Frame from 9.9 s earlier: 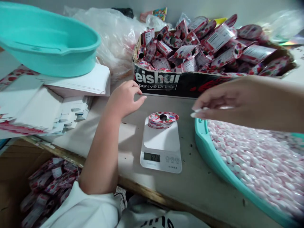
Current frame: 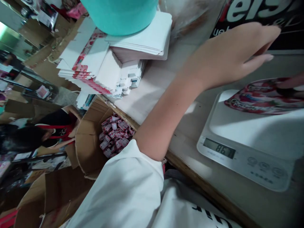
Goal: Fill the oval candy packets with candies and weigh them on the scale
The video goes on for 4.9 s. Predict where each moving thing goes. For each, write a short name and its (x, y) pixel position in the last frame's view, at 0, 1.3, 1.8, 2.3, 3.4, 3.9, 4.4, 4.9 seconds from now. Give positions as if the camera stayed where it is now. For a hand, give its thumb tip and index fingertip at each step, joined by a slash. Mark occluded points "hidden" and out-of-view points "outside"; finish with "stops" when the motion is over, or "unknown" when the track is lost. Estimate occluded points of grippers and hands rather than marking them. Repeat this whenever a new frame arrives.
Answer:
oval red-pink candy packet: (266, 97) (266, 97) (255, 96) hidden hidden hidden hidden hidden
left hand: (270, 44)/(250, 56) (259, 61)/(247, 61) (258, 102)/(272, 98) unknown

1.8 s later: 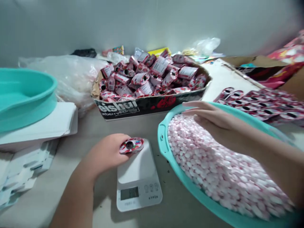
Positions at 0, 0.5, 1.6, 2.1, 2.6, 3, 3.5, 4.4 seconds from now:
oval red-pink candy packet: (132, 146) hidden (273, 134) (292, 128) outside hidden hidden hidden
oval red-pink candy packet: hidden hidden (139, 88) (146, 97) (159, 113) (185, 146) (204, 153) (200, 138)

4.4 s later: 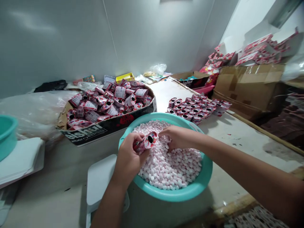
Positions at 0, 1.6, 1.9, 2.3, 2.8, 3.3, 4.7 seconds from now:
oval red-pink candy packet: (146, 142) (141, 139) (139, 139) (138, 140) (138, 142) (138, 142) (140, 139)
left hand: (149, 147)/(141, 142) (144, 143)/(138, 134) stops
right hand: (170, 146)/(158, 140) (147, 119)/(145, 115) unknown

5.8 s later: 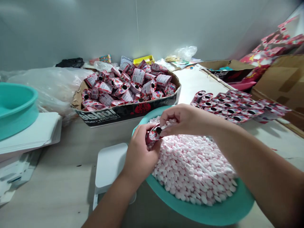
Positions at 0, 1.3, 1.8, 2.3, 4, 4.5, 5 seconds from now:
right hand: (161, 134)/(164, 129) (174, 141)/(163, 131) (174, 141)/(175, 139) (166, 125)/(166, 119) unknown

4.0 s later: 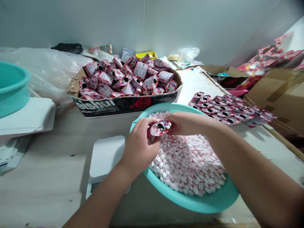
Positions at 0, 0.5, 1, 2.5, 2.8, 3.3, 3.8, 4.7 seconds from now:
oval red-pink candy packet: (159, 129) (158, 130) (159, 130) (156, 127) (153, 125) (156, 127) (101, 144) (104, 151)
left hand: (155, 137)/(158, 123) (156, 136)/(158, 123) (157, 137)/(159, 123) (159, 130)/(152, 115) (158, 126)/(150, 115) (163, 135)/(153, 116) (106, 151)/(96, 135) (53, 111)/(63, 116)

